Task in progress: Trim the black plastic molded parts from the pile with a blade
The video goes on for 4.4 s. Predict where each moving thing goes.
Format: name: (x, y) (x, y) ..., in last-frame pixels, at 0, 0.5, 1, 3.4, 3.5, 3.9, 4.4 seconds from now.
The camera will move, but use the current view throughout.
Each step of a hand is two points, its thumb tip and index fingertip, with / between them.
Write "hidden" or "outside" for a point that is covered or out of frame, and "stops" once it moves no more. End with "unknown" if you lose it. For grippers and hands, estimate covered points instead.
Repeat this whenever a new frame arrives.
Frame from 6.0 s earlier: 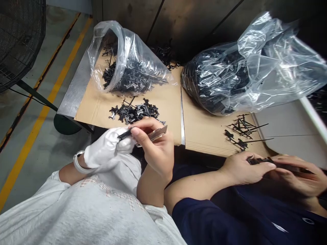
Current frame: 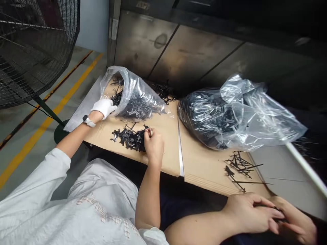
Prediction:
metal trimming blade: (150, 132) (158, 137) (149, 148) (157, 151) (157, 141) (154, 135) (150, 149)
black plastic molded part: hidden (111, 105) (131, 135) (131, 145) hidden hidden hidden
right hand: (146, 130)/(143, 131) (154, 132)/(149, 133) (134, 138)/(129, 130) (138, 142)/(136, 147) (144, 135)/(142, 140) (147, 132)/(145, 133) (133, 139)/(134, 132)

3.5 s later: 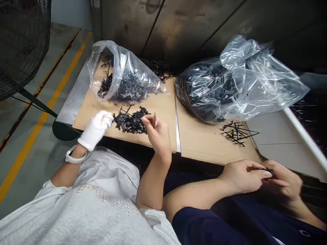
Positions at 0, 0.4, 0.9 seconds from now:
metal trimming blade: (154, 120) (152, 117) (146, 129)
left hand: (110, 114)/(111, 118) (104, 98)/(100, 95) (119, 109)/(114, 113)
right hand: (141, 117)/(139, 122) (144, 114)/(142, 116) (128, 121)/(129, 114)

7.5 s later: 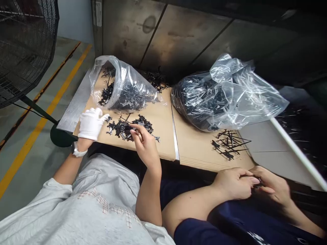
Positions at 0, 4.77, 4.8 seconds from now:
metal trimming blade: (138, 134) (148, 155) (150, 154)
left hand: (105, 113)/(100, 116) (180, 149)/(166, 147) (171, 145)/(158, 144)
right hand: (131, 130)/(127, 127) (149, 156)/(133, 135) (153, 154)/(137, 134)

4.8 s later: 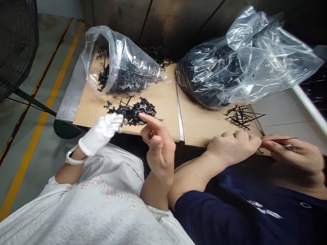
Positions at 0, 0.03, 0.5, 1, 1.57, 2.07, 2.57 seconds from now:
metal trimming blade: (152, 135) (154, 134) (162, 128) hidden hidden (146, 128) (161, 127)
black plastic molded part: hidden hidden hidden hidden (102, 76) (121, 110) (137, 126)
left hand: (187, 129)/(171, 129) (177, 126)/(163, 126) (109, 104)/(99, 108) (112, 86)/(101, 90) (102, 81)/(97, 86) (117, 98)/(118, 104) (139, 118)/(139, 129)
right hand: (153, 136)/(135, 115) (157, 133)/(139, 115) (164, 123)/(150, 113) (156, 124)/(143, 113) (153, 124)/(140, 113) (130, 126)/(131, 107) (143, 124)/(134, 118)

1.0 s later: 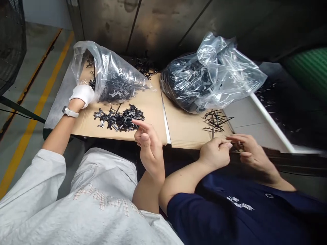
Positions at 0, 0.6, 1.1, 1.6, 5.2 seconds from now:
metal trimming blade: hidden hidden (133, 136) (145, 137) hidden
black plastic molded part: hidden (93, 85) (110, 119) (125, 135) (115, 162)
left hand: (102, 94)/(92, 98) (93, 90)/(88, 94) (106, 109)/(107, 114) (125, 128)/(128, 137) unknown
right hand: (142, 132)/(131, 121) (140, 132)/(128, 122) (119, 135)/(119, 116) (129, 134)/(122, 128) (115, 164)/(109, 147)

